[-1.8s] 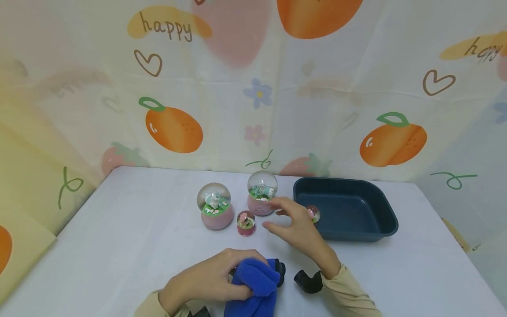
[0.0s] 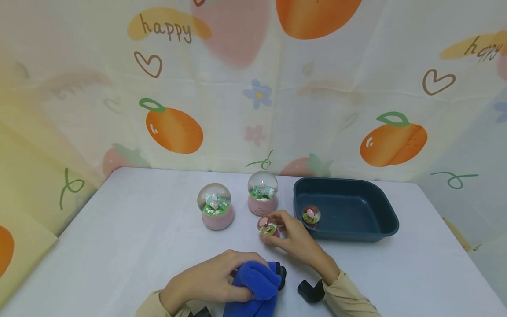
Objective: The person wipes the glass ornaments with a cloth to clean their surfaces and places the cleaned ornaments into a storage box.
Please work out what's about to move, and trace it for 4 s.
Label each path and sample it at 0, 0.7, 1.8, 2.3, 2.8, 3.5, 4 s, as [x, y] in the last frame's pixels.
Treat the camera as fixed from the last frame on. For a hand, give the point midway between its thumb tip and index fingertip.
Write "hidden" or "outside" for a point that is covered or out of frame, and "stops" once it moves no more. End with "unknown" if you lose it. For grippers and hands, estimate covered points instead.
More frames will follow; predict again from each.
blue cleaning cloth: [256, 287] [249, 260] [246, 242] [249, 251] [245, 251] [248, 252] [245, 245]
small snow globe with bright pink base: [269, 228] [279, 216] [266, 227] [262, 231] [265, 229] [263, 230] [265, 226]
left hand: [259, 282] [243, 241] [235, 226] [243, 234] [232, 233] [239, 232] [237, 230]
right hand: [260, 226] [271, 213] [265, 226] [261, 229] [264, 226] stops

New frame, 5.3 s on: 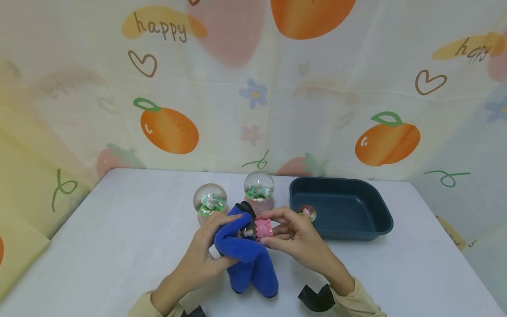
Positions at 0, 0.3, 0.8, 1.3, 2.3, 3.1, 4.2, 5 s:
right hand: [257, 228] [260, 228] [260, 231] [260, 231] [257, 240] [256, 242] [257, 235] [257, 230]

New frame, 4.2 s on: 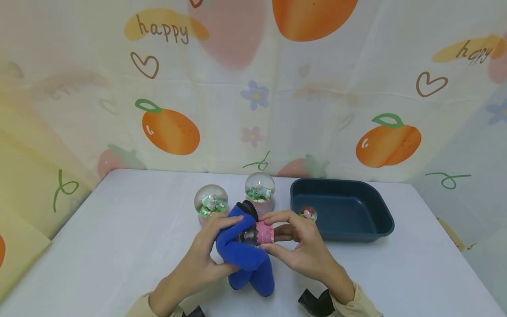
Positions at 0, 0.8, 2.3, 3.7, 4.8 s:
blue cleaning cloth: [244, 252] [247, 260] stops
right hand: [259, 236] [258, 231] [259, 230] [267, 228] [262, 230]

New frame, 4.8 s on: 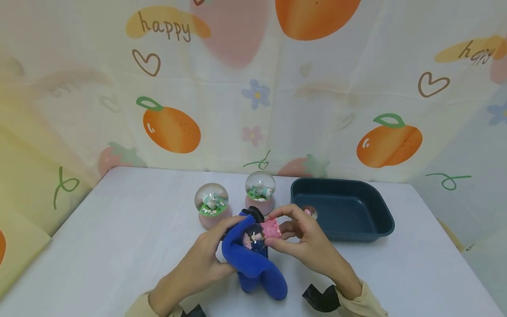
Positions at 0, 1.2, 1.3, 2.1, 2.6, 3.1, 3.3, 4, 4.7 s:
small snow globe with bright pink base: [261, 233] [264, 231] [264, 230] [270, 220] [265, 227] [263, 237] stops
left hand: [243, 240] [237, 242] [236, 242] [237, 235] [233, 231] [240, 240] [238, 240] [238, 239] [243, 240]

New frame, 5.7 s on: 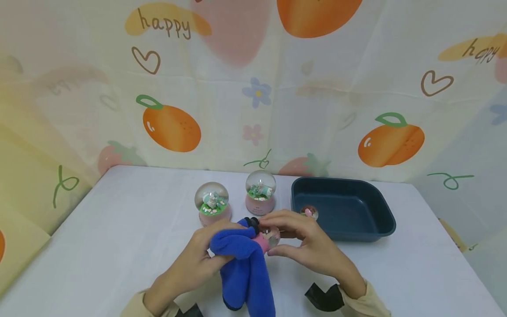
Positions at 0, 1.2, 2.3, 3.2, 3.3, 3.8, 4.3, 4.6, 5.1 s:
blue cleaning cloth: [242, 262] [251, 260] [249, 259] [248, 261] [247, 259] [246, 250] [247, 256] stops
right hand: [261, 235] [261, 238] [255, 243] [258, 244] [258, 240] [256, 243] [260, 245] [257, 247] [260, 238]

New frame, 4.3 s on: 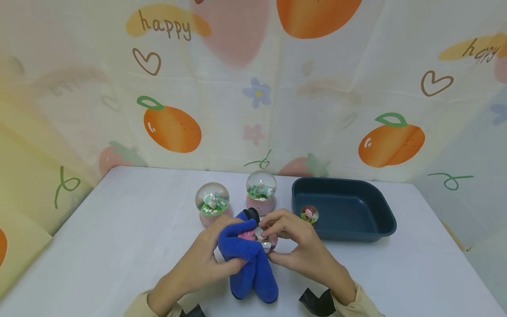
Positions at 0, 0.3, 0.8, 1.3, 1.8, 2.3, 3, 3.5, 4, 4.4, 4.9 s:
small snow globe with bright pink base: [259, 238] [264, 242] [259, 237] [261, 238] [260, 238] [259, 236] [259, 239] [261, 238] [272, 226] [300, 195] [314, 192]
right hand: [261, 245] [258, 247] [260, 238] [261, 241] [261, 245] [257, 237] [259, 246] [260, 238] [273, 224] [299, 196] [311, 190]

